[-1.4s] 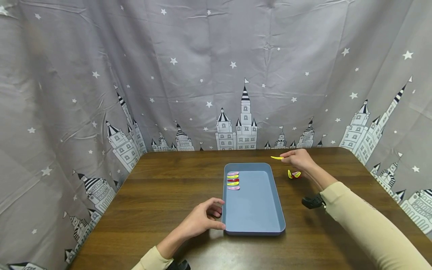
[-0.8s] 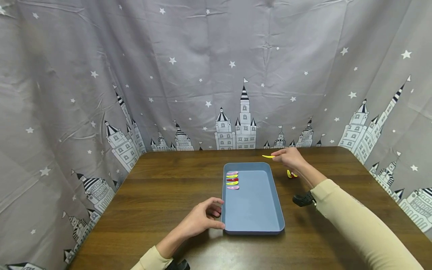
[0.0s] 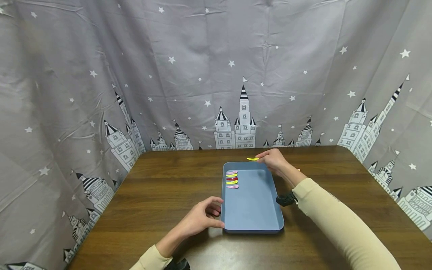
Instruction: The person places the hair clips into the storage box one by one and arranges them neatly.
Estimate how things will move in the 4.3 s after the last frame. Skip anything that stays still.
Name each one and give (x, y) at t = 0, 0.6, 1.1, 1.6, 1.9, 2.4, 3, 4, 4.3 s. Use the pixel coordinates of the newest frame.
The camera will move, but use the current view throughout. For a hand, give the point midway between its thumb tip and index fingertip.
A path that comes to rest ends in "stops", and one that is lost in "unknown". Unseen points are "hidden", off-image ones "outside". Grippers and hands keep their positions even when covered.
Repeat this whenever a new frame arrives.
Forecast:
yellow hair clip: (253, 159) (247, 164) (245, 167) (244, 170) stops
right hand: (248, 160) (242, 165) (241, 168) (240, 170) stops

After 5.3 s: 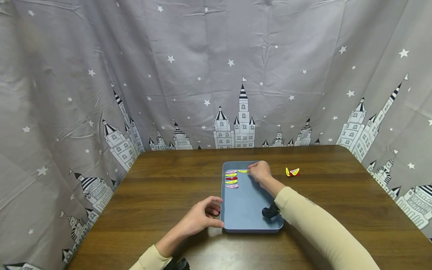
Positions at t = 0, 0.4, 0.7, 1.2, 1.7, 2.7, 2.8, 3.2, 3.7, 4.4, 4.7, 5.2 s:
right hand: (240, 170) (240, 166) (245, 164) (254, 161) (263, 160) (283, 161) (285, 162) (291, 168) (296, 172) (290, 171) (288, 171) (286, 172)

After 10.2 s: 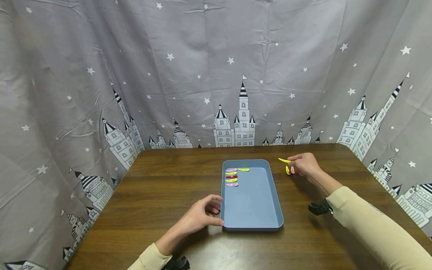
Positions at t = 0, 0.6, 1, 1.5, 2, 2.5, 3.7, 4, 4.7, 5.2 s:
yellow hair clip: (284, 160) (278, 159) (271, 158) (263, 159) (257, 161) (249, 164) (243, 171) stops
right hand: (280, 162) (273, 160) (266, 160) (259, 161) (252, 162) (244, 165) (239, 172) stops

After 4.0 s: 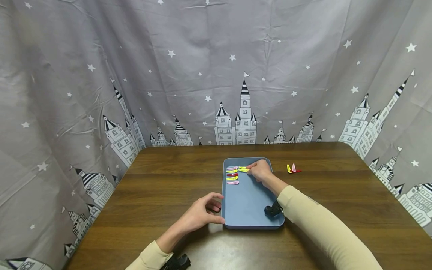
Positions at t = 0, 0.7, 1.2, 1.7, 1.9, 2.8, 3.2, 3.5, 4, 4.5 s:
right hand: (239, 170) (240, 171) (240, 170) (241, 166) (242, 164) (254, 157) (261, 158) (265, 159) (272, 161) (278, 164)

